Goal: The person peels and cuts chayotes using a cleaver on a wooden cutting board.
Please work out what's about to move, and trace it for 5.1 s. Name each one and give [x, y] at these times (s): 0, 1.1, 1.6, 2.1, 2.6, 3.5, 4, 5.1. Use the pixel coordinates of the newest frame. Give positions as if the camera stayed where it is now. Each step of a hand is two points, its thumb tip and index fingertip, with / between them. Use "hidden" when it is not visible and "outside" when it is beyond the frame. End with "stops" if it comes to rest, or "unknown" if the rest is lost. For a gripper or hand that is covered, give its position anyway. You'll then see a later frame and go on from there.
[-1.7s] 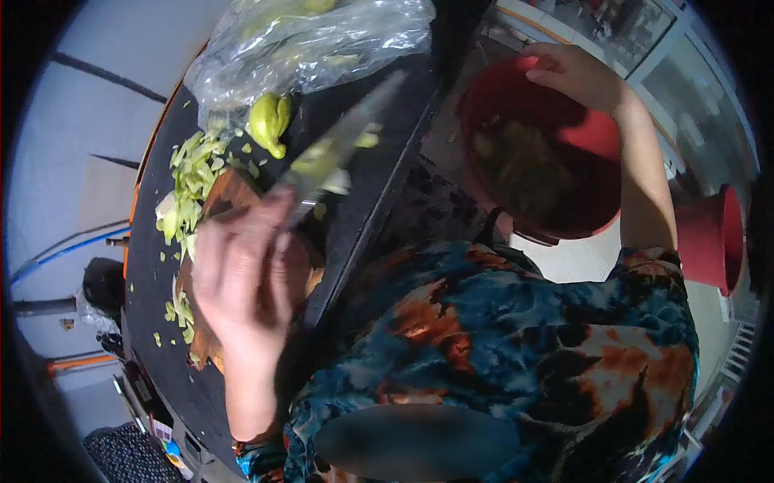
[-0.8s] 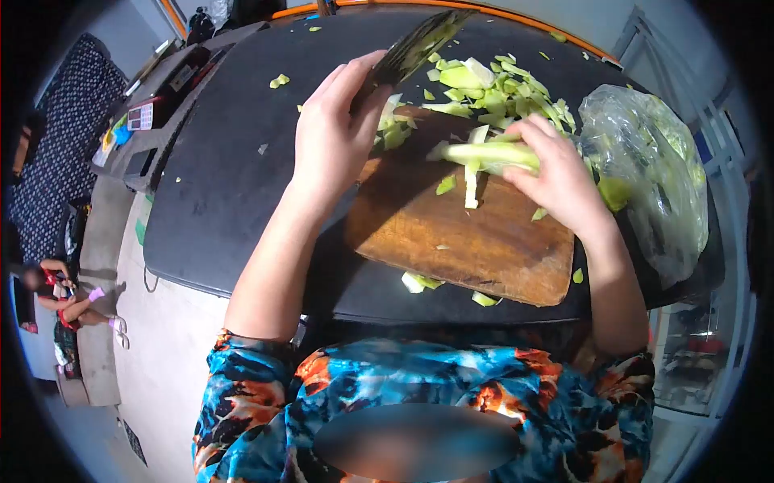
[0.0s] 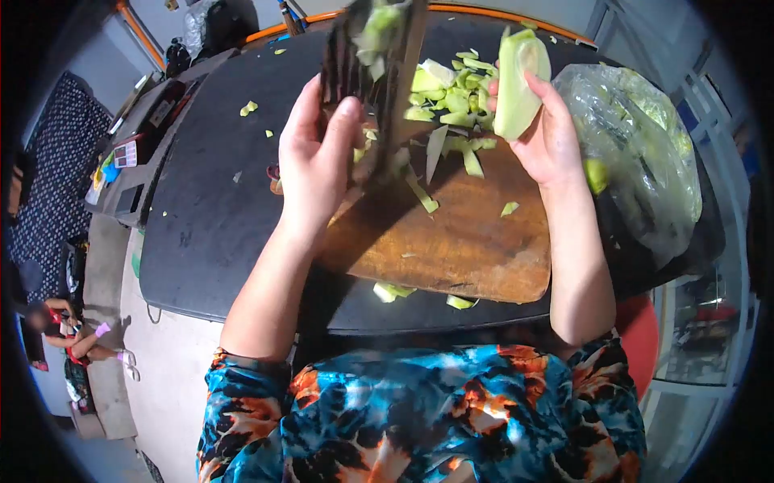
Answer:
striped cleaver with wooden handle: [375, 78] [371, 45] [466, 125] [430, 68] [342, 72] [378, 69] [398, 79] [489, 154]
peeled chayote half: [520, 85] [448, 146] [498, 73] [466, 132] [473, 133] [463, 133] [442, 141] [498, 86]
left hand: [357, 107]/[350, 74] [353, 111]/[355, 67] [436, 186]/[446, 135] [379, 127]/[393, 89] [284, 91]/[315, 92] [346, 105]/[343, 103] [416, 155]/[373, 93] [426, 202]/[491, 189]
right hand: [534, 74]/[507, 62] [459, 112]/[431, 111] [525, 95]/[493, 80] [476, 108]/[450, 110] [489, 102]/[446, 102] [456, 146]/[446, 96] [448, 163]/[426, 113] [466, 113]/[497, 63]

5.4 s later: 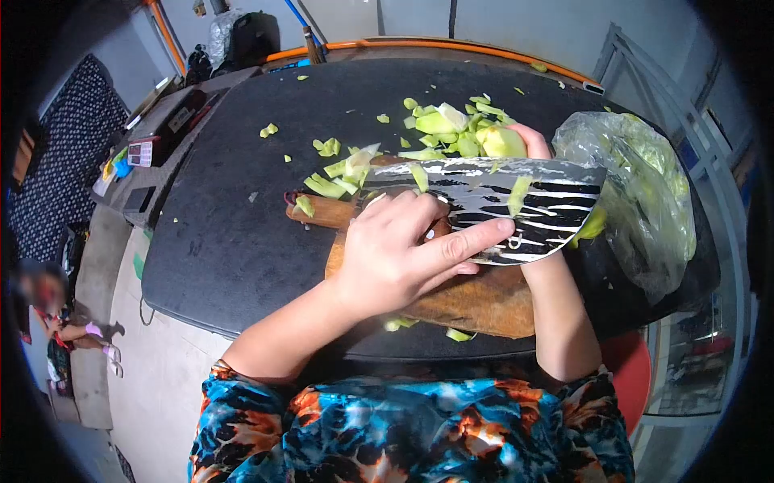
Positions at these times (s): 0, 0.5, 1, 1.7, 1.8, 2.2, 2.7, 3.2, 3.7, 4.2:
striped cleaver with wooden handle: [493, 203] [432, 91] [402, 145] [477, 206] [475, 203] [467, 180] [375, 119] [399, 151] [453, 120] [519, 129]
peeled chayote half: [502, 144] [514, 154] [510, 187] [503, 156] [501, 154] [492, 241] [454, 226] [430, 245] [458, 213] [402, 178]
left hand: [450, 252]/[500, 230] [380, 162]/[389, 127] [370, 147]/[386, 143] [418, 230]/[455, 198] [418, 225]/[452, 194] [406, 199]/[430, 166] [343, 141]/[375, 148] [408, 176]/[424, 175] [458, 210]/[451, 181] [412, 173]/[411, 156]
right hand: [482, 163]/[502, 129] [489, 157]/[503, 133] [532, 149]/[478, 149] [532, 133]/[476, 145] [530, 134]/[476, 144] [502, 158]/[458, 167] [461, 207]/[447, 192] [407, 236]/[426, 204] [442, 182]/[470, 167] [524, 145]/[522, 146]

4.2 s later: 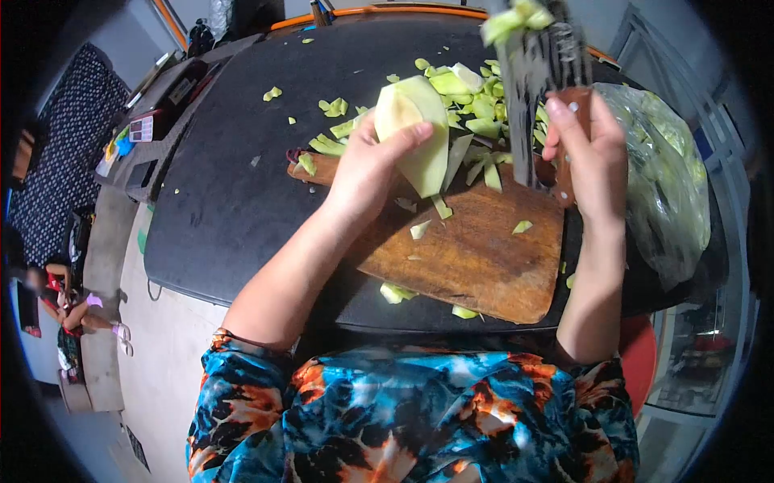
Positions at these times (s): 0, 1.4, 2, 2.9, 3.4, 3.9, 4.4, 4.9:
striped cleaver with wooden handle: [544, 85] [485, 145] [485, 162] [463, 172] [457, 174] [452, 157] [525, 71] [491, 62]
peeled chayote half: [414, 133] [412, 156] [419, 169] [414, 170] [416, 170] [414, 155] [445, 130] [471, 170]
left hand: [426, 127]/[424, 110] [400, 110]/[429, 110] [419, 119]/[441, 125] [404, 126]/[429, 127] [415, 127]/[434, 127] [410, 113]/[435, 112] [453, 144]/[439, 90] [444, 131]/[452, 111]
right hand: [550, 101]/[547, 103] [531, 150]/[525, 77] [530, 151]/[512, 93] [496, 153]/[486, 106] [495, 153]/[485, 103] [487, 157]/[485, 100] [538, 142]/[541, 84] [445, 210]/[454, 156]

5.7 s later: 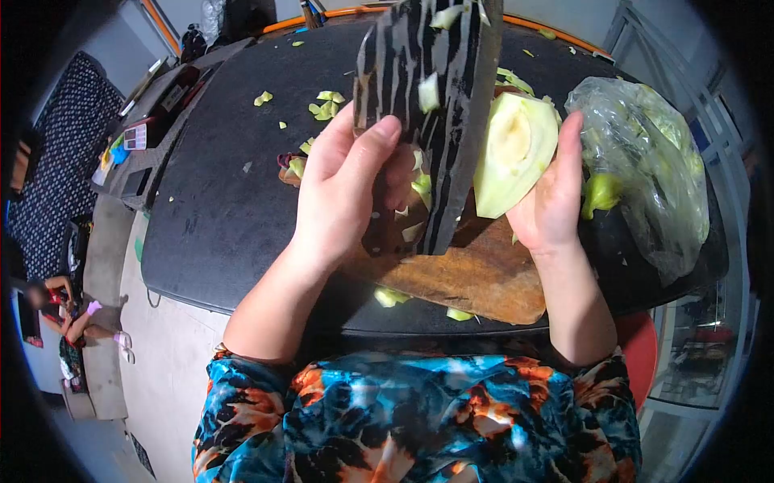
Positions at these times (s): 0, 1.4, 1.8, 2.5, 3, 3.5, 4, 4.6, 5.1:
striped cleaver with wooden handle: [433, 109] [458, 124] [450, 133] [462, 141] [451, 129] [457, 145] [459, 142] [469, 132] [472, 135]
peeled chayote half: [515, 152] [521, 171] [515, 181] [523, 200] [512, 188] [511, 197] [513, 192] [514, 188] [516, 186]
left hand: [390, 121]/[401, 125] [413, 141]/[423, 116] [403, 137]/[411, 134] [416, 161]/[422, 144] [411, 146]/[416, 145] [415, 150]/[415, 153] [419, 149]/[422, 151] [444, 155]/[448, 155] [452, 159]/[458, 162]
right hand: [582, 115]/[503, 90] [556, 125]/[506, 122] [539, 130]/[492, 146] [531, 146]/[512, 180] [544, 129]/[495, 134] [534, 130]/[487, 155] [540, 129]/[491, 146] [561, 142]/[503, 136] [572, 151]/[510, 130]

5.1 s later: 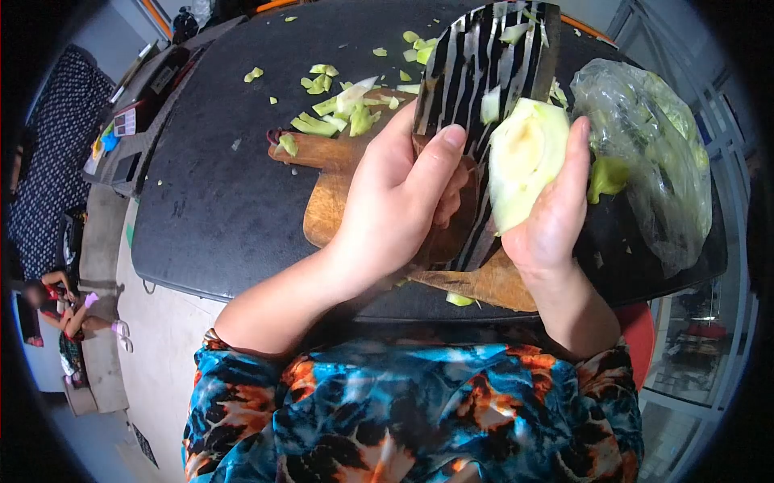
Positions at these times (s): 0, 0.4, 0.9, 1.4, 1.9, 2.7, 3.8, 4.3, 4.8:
striped cleaver with wooden handle: [481, 103] [472, 96] [396, 102] [362, 91] [394, 105] [656, 277] [387, 95] [397, 98] [370, 108]
peeled chayote half: [526, 163] [509, 153] [523, 136] [539, 126] [658, 245] [610, 348] hidden hidden hidden
pale chayote core slice: hidden hidden [463, 175] [485, 225] stops
left hand: [459, 128]/[464, 133] [449, 115]/[449, 132] [368, 68]/[376, 94] [318, 73]/[325, 89] [338, 80]/[349, 99] [654, 256]/[655, 271] [328, 88]/[361, 102] [336, 91]/[375, 115] [299, 96]/[335, 117]
right hand: [589, 129]/[522, 101] [559, 105]/[494, 94] [545, 79]/[497, 99] [548, 75]/[519, 86] [666, 229]/[656, 204] [656, 343]/[663, 338] [688, 138]/[695, 144] [670, 136]/[675, 141] [689, 160]/[671, 163]

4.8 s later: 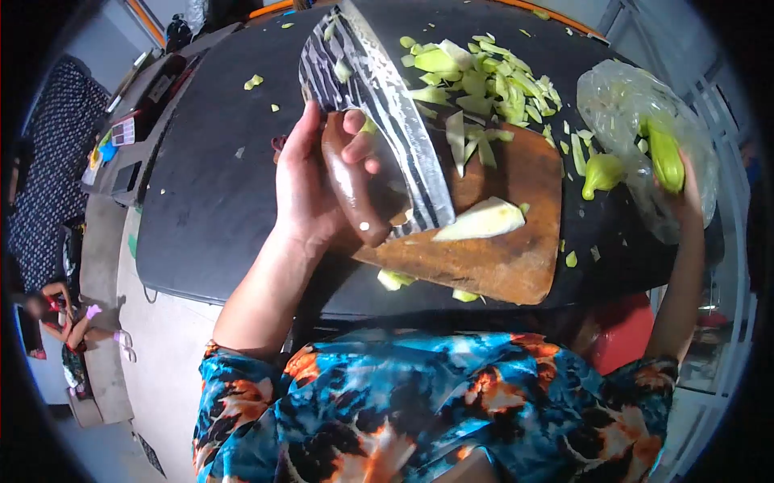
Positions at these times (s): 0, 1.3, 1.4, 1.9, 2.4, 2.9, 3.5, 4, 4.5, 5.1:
striped cleaver with wooden handle: [375, 115] [480, 141] [478, 146] [475, 139] [425, 16] outside [533, 46] [456, 156] [486, 100] [517, 189]
pale chayote core slice: [483, 221] [476, 120] [475, 121] [468, 116] hidden hidden [489, 115] hidden hidden hidden
green unpeeled chayote: [664, 155] hidden hidden hidden [480, 67] [490, 57] [441, 93] [459, 91] [440, 118] [461, 87]
left hand: [307, 104]/[342, 124] [449, 170]/[467, 147] [447, 173]/[465, 150] [438, 181]/[463, 155] [457, 109]/[461, 65] [516, 106]/[474, 62] [458, 151]/[425, 74] [470, 171]/[448, 103] [458, 163]/[440, 107] [395, 56]/[433, 46]
right hand: [680, 152]/[663, 156] [472, 392]/[439, 338] [462, 391]/[417, 342] [453, 372]/[404, 313] [543, 77]/[483, 65] [549, 65]/[490, 56] [579, 109]/[563, 126] [490, 235]/[539, 188] [502, 139]/[533, 153] [469, 125]/[439, 82]

